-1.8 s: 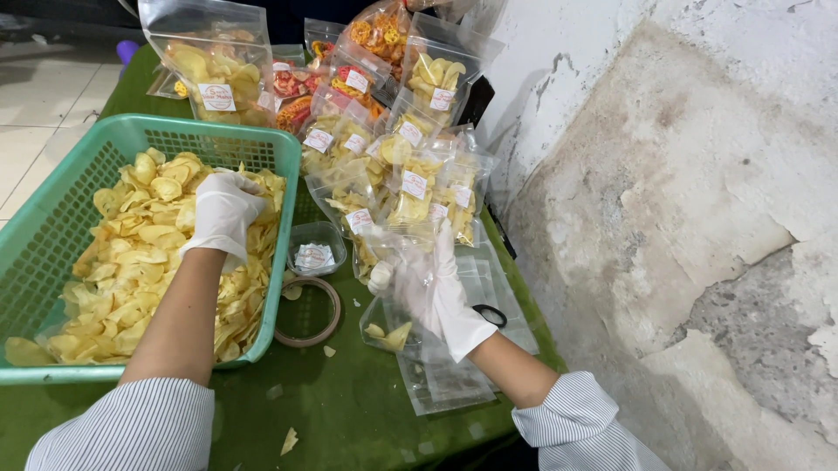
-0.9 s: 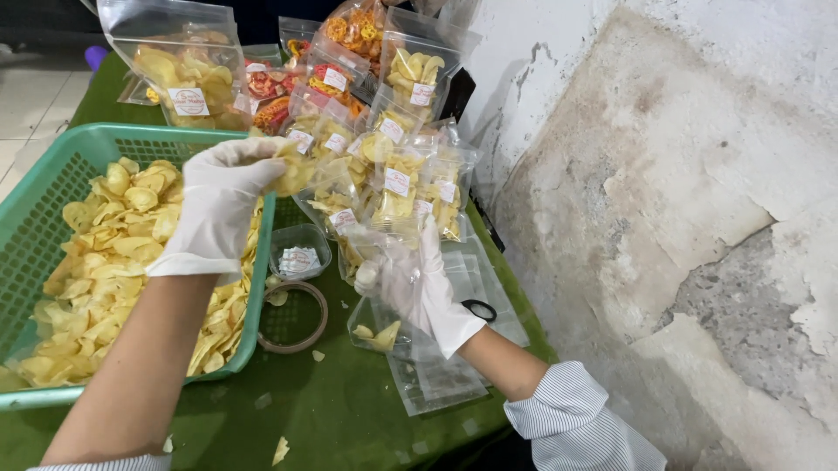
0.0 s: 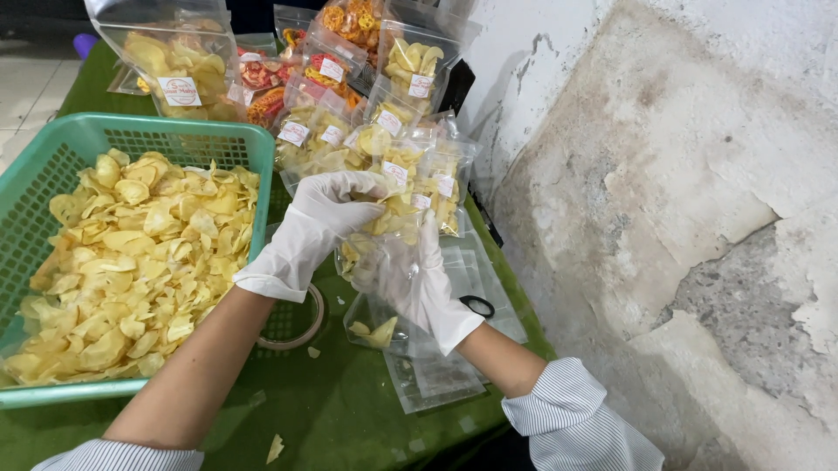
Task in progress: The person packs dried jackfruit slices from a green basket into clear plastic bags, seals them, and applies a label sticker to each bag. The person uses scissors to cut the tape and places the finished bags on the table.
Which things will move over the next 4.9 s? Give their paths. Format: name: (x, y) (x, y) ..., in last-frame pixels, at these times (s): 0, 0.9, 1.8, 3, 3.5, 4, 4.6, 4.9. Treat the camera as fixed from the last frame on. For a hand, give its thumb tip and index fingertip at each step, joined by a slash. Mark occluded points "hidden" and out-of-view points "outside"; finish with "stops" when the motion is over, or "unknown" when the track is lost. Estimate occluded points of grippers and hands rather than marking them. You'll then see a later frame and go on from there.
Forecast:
clear plastic zip bag: (384, 293) (385, 290) (386, 293) (386, 288) (388, 284) (363, 258) (387, 260) (365, 243)
handful of dried jackfruit slices: (373, 209) (371, 209) (377, 216) (381, 309) (382, 311) hidden hidden hidden
left hand: (385, 205)/(385, 186) (383, 205)/(390, 189) (365, 212)/(388, 199) (372, 202)/(395, 191) (381, 215)/(385, 217) (358, 190)/(358, 199) (382, 197)/(375, 207) (356, 162)/(347, 153)
right hand: (436, 228)/(377, 231) (435, 222)/(373, 230) (429, 205)/(367, 227) (434, 234)/(429, 217) (440, 227)/(410, 210) (360, 285)/(379, 247) (361, 291)/(358, 283) (349, 305)/(351, 271)

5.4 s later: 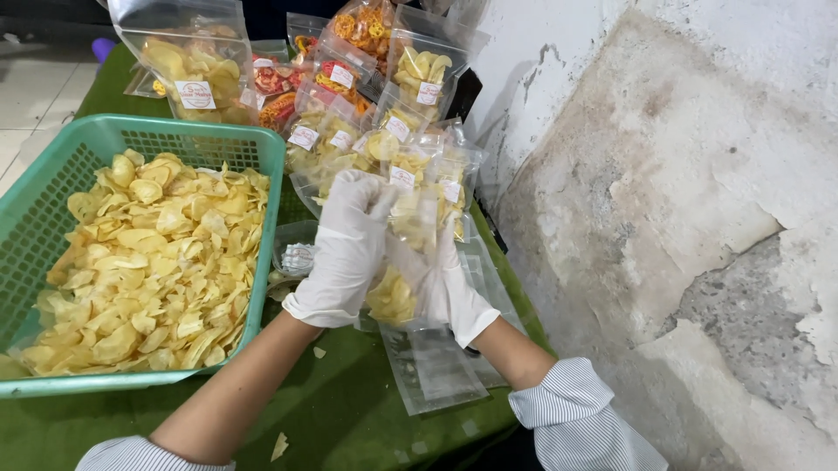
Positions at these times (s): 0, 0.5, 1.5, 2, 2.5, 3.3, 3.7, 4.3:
clear plastic zip bag: (399, 268) (404, 280) (399, 282) (401, 282) (400, 284) (402, 285) (405, 283) (398, 279)
large dried jackfruit slice: hidden hidden hidden hidden (212, 163) (397, 212) (408, 261) (403, 256)
left hand: (394, 192)/(386, 212) (410, 216)/(403, 227) (225, 202)/(234, 204) (213, 189)/(223, 187) (198, 161)/(198, 165) (392, 189)/(395, 180) (346, 156)/(353, 156) (264, 201)/(257, 198)
right hand: (444, 226)/(382, 228) (453, 218)/(383, 229) (449, 221)/(373, 234) (448, 221)/(375, 237) (446, 221)/(375, 239) (446, 213)/(381, 225) (442, 210)/(392, 229) (457, 215)/(398, 205)

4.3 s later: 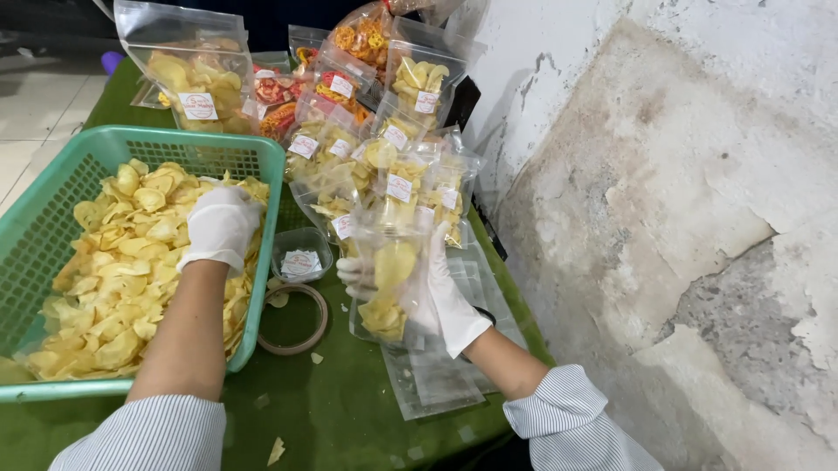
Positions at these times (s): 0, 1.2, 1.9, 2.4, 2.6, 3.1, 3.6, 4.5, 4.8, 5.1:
clear plastic zip bag: (389, 285) (387, 290) (390, 294) (392, 292) (394, 294) (384, 301) (391, 310) (388, 293) stops
round dried jackfruit slice: hidden (375, 202) (385, 243) (391, 270) (398, 280) (381, 296) (388, 301) (394, 295) stops
left hand: (262, 209)/(256, 205) (365, 189)/(371, 180) (406, 248)/(396, 243) (403, 238)/(401, 233) (402, 229)/(408, 228) (430, 259)/(389, 248) (371, 194)/(358, 204) (244, 219)/(239, 204) (242, 218)/(241, 218) (200, 232)/(234, 226)
right hand: (445, 222)/(390, 212) (447, 216)/(385, 238) (439, 213)/(398, 211) (429, 212)/(400, 207) (428, 222)/(395, 220) (429, 225)/(399, 222) (412, 205)/(371, 238) (437, 226)/(386, 221) (431, 225)/(382, 224) (441, 222)/(355, 236)

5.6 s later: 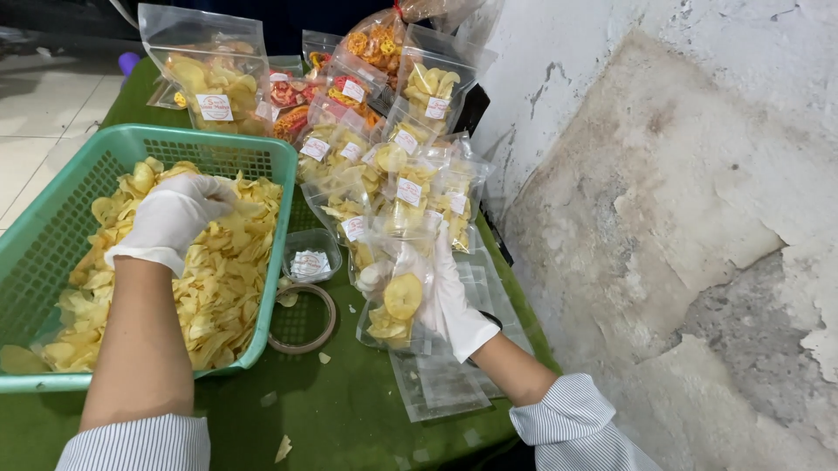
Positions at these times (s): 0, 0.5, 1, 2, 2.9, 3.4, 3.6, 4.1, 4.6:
clear plastic zip bag: (398, 292) (395, 294) (395, 295) (395, 295) (391, 287) (379, 283) stops
few dried jackfruit slices: (236, 205) (262, 177) (398, 185) (398, 213) (402, 272) (381, 265) stops
left hand: (224, 212)/(231, 210) (268, 178)/(246, 184) (403, 196)/(392, 192) (385, 203)/(379, 217) (395, 222)/(394, 228) (379, 212)/(382, 216) (376, 187)/(376, 198) (181, 182)/(161, 198) (178, 169)/(160, 192)
right hand: (447, 226)/(383, 225) (444, 228)/(378, 234) (435, 230)/(401, 216) (442, 226)/(397, 218) (428, 227)/(389, 229) (362, 291)/(371, 252) (369, 294)/(380, 252) (370, 282)/(365, 244) (369, 291)/(363, 254)

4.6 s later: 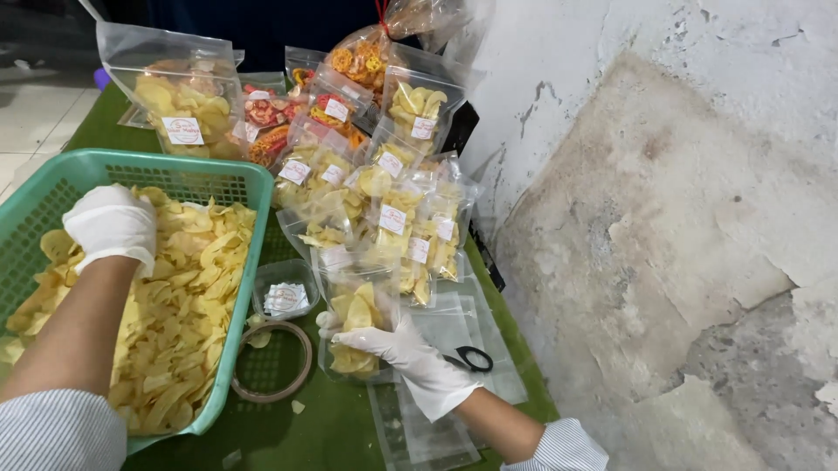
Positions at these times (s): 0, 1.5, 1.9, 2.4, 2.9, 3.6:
clear plastic zip bag: (357, 318) (340, 354) (340, 349) (352, 356) (359, 351) (347, 327)
few dried jackfruit slices: (357, 307) (335, 346) (336, 339) hidden hidden hidden
small bunch of dried jackfruit slices: hidden (347, 268) (345, 284) (358, 318) (365, 336) hidden
left hand: (143, 192)/(124, 217) (342, 270)/(339, 285) (338, 264)/(337, 278) (356, 281)/(357, 291) (364, 306)/(357, 294) (357, 303)/(348, 300)
right hand: (341, 335)/(337, 291) (302, 390)/(310, 347) (310, 384)/(318, 331) (379, 303)/(380, 284) (383, 275)/(375, 259) (395, 299)/(390, 281)

